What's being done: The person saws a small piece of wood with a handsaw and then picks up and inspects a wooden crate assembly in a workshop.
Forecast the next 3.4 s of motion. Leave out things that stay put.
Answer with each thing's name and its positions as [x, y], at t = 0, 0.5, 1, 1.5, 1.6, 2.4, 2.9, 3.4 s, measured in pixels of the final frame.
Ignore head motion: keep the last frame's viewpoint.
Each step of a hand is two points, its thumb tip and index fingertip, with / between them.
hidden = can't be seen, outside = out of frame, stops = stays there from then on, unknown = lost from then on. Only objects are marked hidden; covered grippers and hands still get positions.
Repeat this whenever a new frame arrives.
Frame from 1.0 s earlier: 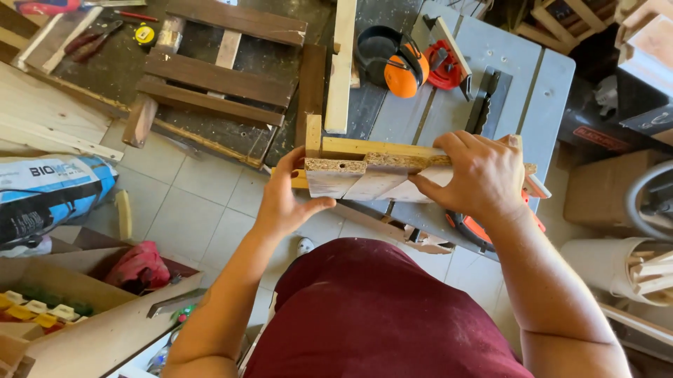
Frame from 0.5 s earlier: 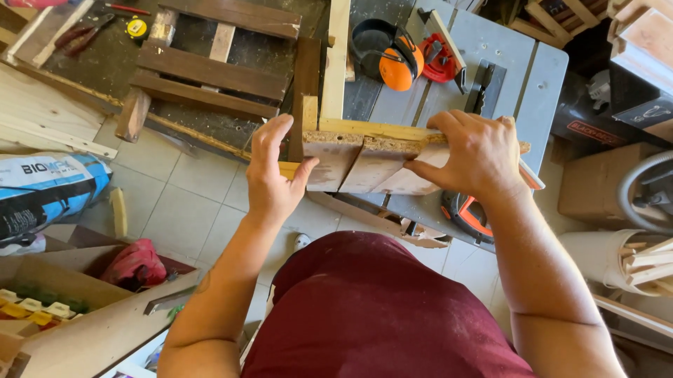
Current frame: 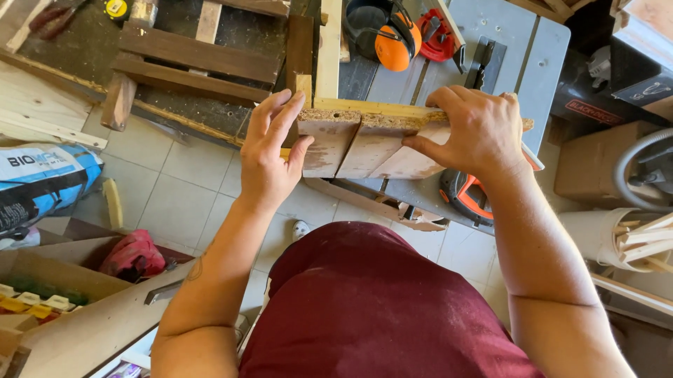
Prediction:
wooden crate assembly: [387, 139] [386, 135] [385, 139] [389, 158] [392, 154] [395, 91] [382, 99] [385, 97]
left hand: [311, 133]/[301, 97] [309, 126]/[303, 97] [310, 145]/[281, 104] [328, 181]/[303, 133] [332, 177]/[308, 131] [346, 70]/[322, 81] [336, 69]/[319, 92] [344, 72]/[324, 82]
right hand: [412, 138]/[435, 109] [406, 125]/[437, 104] [412, 137]/[434, 109] [419, 160]/[426, 137] [427, 154]/[437, 123] [464, 100]/[465, 102] [438, 116]/[442, 123] [441, 159]/[439, 161]

